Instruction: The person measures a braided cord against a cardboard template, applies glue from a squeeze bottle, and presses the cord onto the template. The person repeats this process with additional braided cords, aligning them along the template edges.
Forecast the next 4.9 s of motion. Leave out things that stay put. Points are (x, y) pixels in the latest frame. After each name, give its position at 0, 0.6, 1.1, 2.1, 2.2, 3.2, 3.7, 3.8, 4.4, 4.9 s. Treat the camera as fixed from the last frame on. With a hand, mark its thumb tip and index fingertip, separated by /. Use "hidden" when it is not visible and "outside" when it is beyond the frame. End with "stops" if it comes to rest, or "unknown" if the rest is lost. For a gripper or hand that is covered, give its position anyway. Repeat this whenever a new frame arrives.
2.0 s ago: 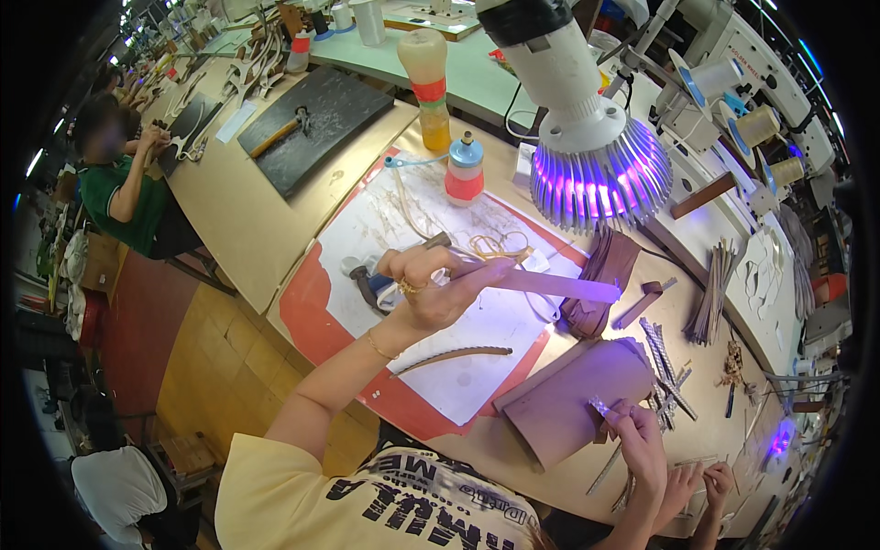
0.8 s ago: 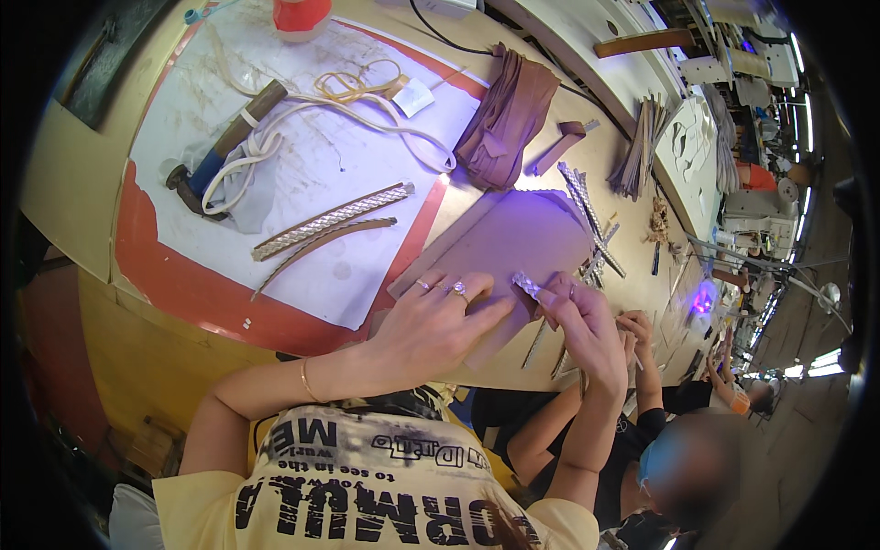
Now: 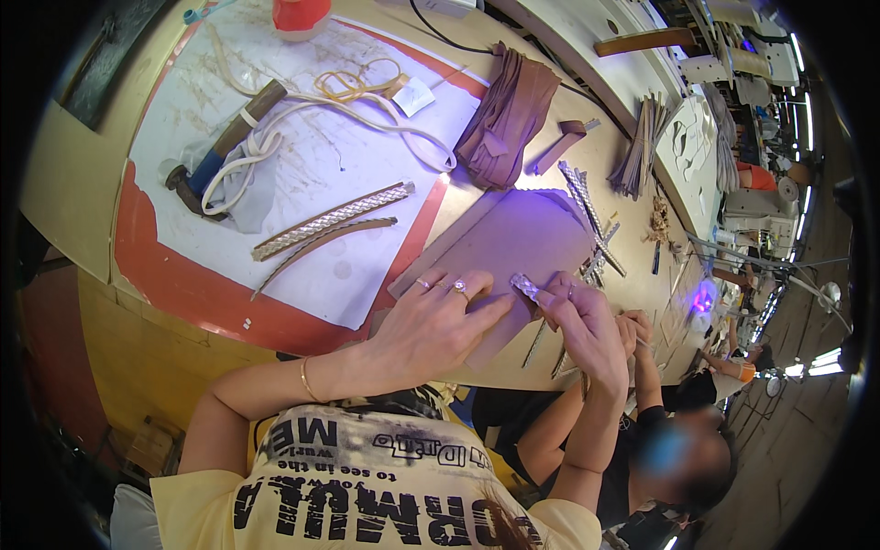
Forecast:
silver braid on brown leather strip: (529, 289) (528, 287) (533, 293) (527, 308) (527, 307) (520, 288) (523, 287) (527, 293) (522, 295) (520, 293)
left hand: (479, 324)/(504, 300) (471, 322)/(512, 290) (474, 319)/(511, 279) (455, 312)/(511, 280) (456, 310)/(512, 278) (443, 288)/(498, 257) (462, 302)/(515, 273) (461, 303)/(513, 274) (458, 308)/(507, 270) (451, 300)/(505, 269)
right hand: (544, 296)/(543, 314) (540, 295)/(542, 313) (538, 297)/(543, 311) (539, 317)/(538, 330) (539, 316)/(538, 329) (533, 296)/(535, 304) (540, 297)/(547, 313) (546, 303)/(554, 320) (540, 308)/(546, 320) (538, 304)/(541, 315)

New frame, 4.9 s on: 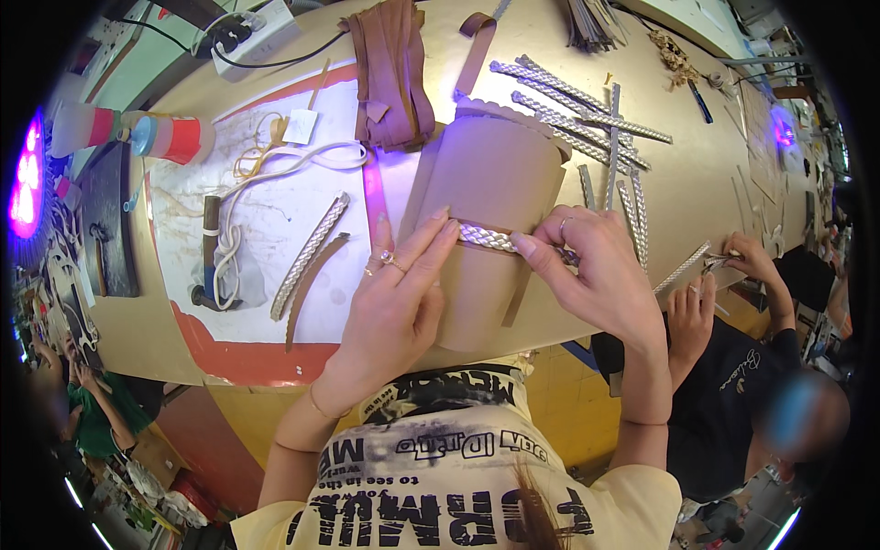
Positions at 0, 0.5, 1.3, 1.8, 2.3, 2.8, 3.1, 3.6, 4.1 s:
silver braid on brown leather strip: (495, 239) (474, 238) (491, 243) (492, 243) (485, 245) (489, 248) (491, 249) (489, 247) (481, 250)
left hand: (423, 282)/(452, 225) (432, 294)/(460, 236) (432, 296)/(463, 234) (431, 298)/(475, 237) (426, 303)/(467, 240) (430, 306)/(472, 240) (432, 305)/(475, 240) (436, 306)/(489, 248) (434, 315)/(479, 247)
right hand: (523, 242)/(547, 249) (491, 238)/(516, 242) (519, 246)/(541, 249) (524, 247)/(552, 250) (509, 248)/(535, 258) (537, 260)/(549, 267) (537, 255)/(549, 267) (527, 250)/(534, 261) (509, 256)/(526, 260)

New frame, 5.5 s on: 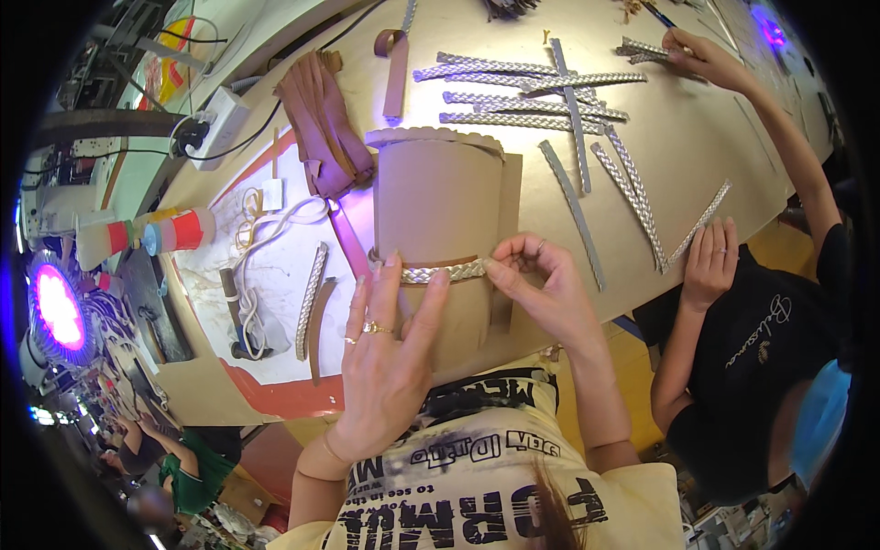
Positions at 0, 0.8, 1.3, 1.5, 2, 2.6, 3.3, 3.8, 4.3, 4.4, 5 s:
silver braid on brown leather strip: (437, 272) (436, 273) (435, 275) (434, 274) (431, 273) (429, 273) (438, 271) (415, 321) (369, 326) (360, 319) (335, 365)
left hand: (408, 330)/(442, 273) (404, 334)/(448, 275) (414, 331)/(463, 283) (416, 331)/(461, 282) (415, 333)/(461, 281) (416, 333)/(463, 281) (427, 310)/(431, 262) (417, 341)/(392, 319) (353, 362)/(361, 337) (333, 358)/(346, 339) (282, 388)/(287, 356)
right hand: (484, 267)/(495, 264) (493, 272)/(499, 258) (498, 263)/(502, 261) (487, 270)/(496, 265) (491, 262)/(502, 260) (483, 261)/(493, 259) (491, 255)/(501, 243) (429, 334)/(429, 284) (374, 286)/(370, 267) (376, 266)/(372, 242) (356, 362)/(324, 313)

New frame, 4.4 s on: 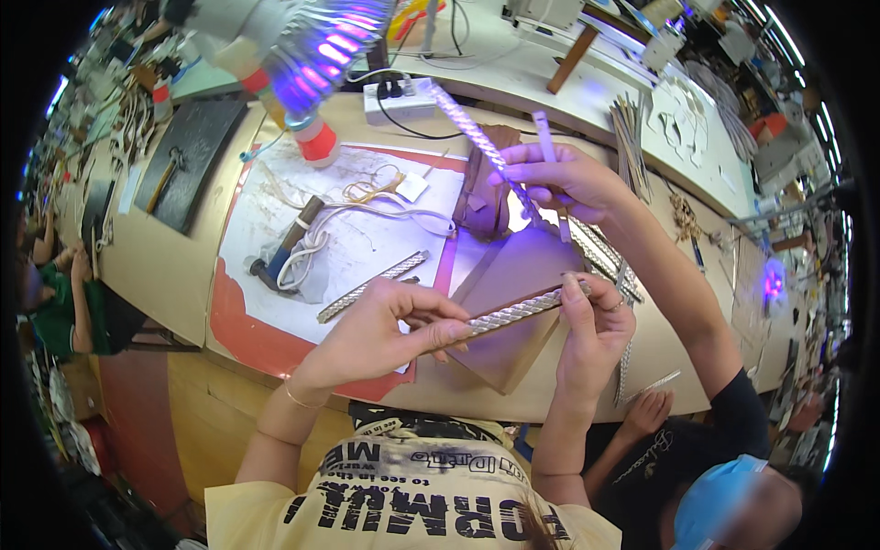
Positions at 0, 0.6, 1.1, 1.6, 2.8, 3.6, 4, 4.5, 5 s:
silver braid on brown leather strip: (512, 312) (471, 331) (409, 262) (407, 269) (397, 227) (387, 269) (378, 229) (387, 230) (446, 284)
silver braided cord: (484, 146) (484, 146) (484, 146) (484, 146) (484, 146) (587, 194) (450, 163) (438, 190) (502, 260)
left hand: (466, 327)/(470, 321) (426, 322)/(435, 302) (382, 229)/(409, 208) (383, 205)/(411, 185) (391, 167)/(415, 159) (384, 212)/(406, 202) (376, 187)/(402, 163) (391, 173)/(419, 168) (470, 231)/(499, 231)
right hand: (553, 289)/(558, 277) (468, 341)/(467, 295) (435, 307)/(419, 301) (420, 319)/(400, 318) (450, 320)/(469, 272) (584, 206)/(589, 190) (441, 174)/(447, 146) (441, 204)/(443, 161) (518, 219)/(505, 202)

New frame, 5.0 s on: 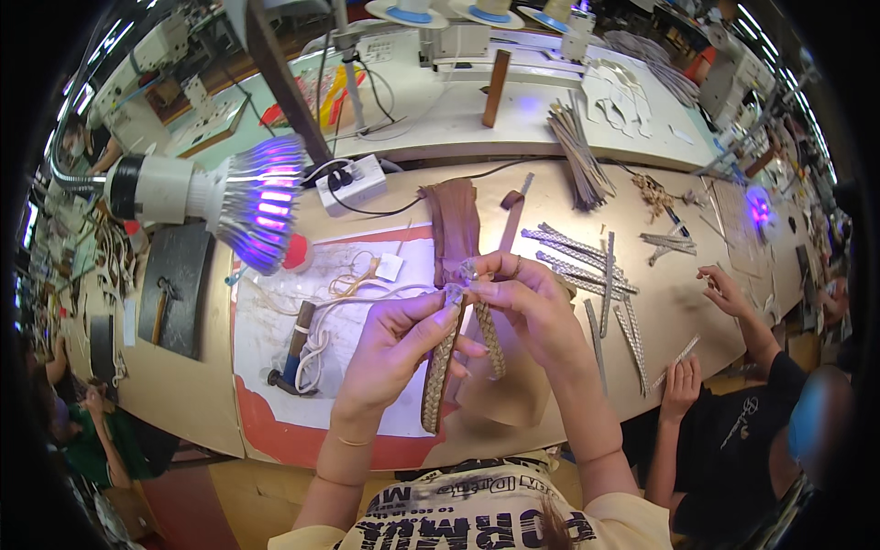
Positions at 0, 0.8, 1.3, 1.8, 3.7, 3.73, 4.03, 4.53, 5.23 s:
silver braid on brown leather strip: (440, 360) (519, 389) (400, 407) (320, 406) (381, 313) (374, 314) (359, 347) (290, 359) (277, 398)
silver braid on brown leather strip: (389, 351) (389, 351) (389, 351) (389, 351) (389, 351) (389, 351) (389, 351) (378, 374) (378, 277)
silver braided cord: (484, 320) (619, 333) hidden hidden hidden hidden hidden hidden hidden
left hand: (445, 309)/(472, 297) (517, 339)/(533, 318) (373, 356)/(386, 321) (291, 370)/(301, 349) (367, 349)/(376, 327) (361, 357)/(371, 335) (355, 364)/(361, 340) (292, 370)/(293, 351) (280, 408)/(277, 395)
right hand: (485, 283)/(470, 269) (645, 303)/(629, 295) (719, 347)/(714, 324) (741, 310)/(732, 298) (395, 235)/(395, 241) (389, 240)/(391, 245) (359, 291)/(364, 288) (398, 350)/(393, 335) (406, 289)/(413, 281)

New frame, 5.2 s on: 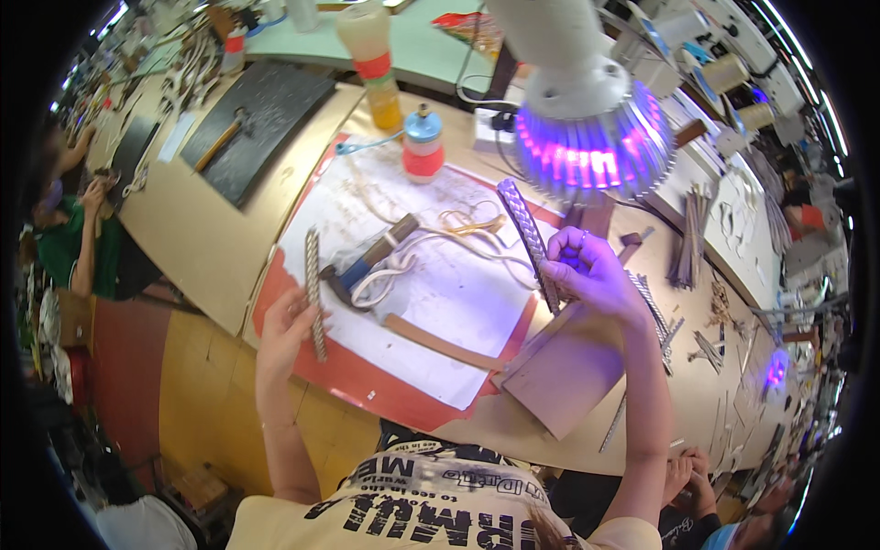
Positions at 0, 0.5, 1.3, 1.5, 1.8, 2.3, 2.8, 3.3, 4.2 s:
silver braid on brown leather strip: (315, 294) (323, 326) (527, 268) (528, 270) (529, 270) (530, 271) (532, 272) (516, 333) (513, 268)
silver braid on brown leather strip: (529, 243) (561, 262) (563, 275) (562, 276) (560, 275) (561, 271) (561, 271) (547, 334) (538, 275)
left hand: (313, 306)/(315, 291) (322, 340)/(325, 329) (526, 304)/(540, 271) (525, 310)/(539, 274) (524, 311)/(541, 278) unknown
right hand: (543, 268)/(549, 264) (563, 286)/(570, 279) (552, 306)/(562, 290) (551, 307)/(562, 291) (549, 305)/(558, 290) (549, 305)/(558, 290) (549, 305)/(558, 290) (535, 313)/(547, 298) (536, 300)/(542, 288)

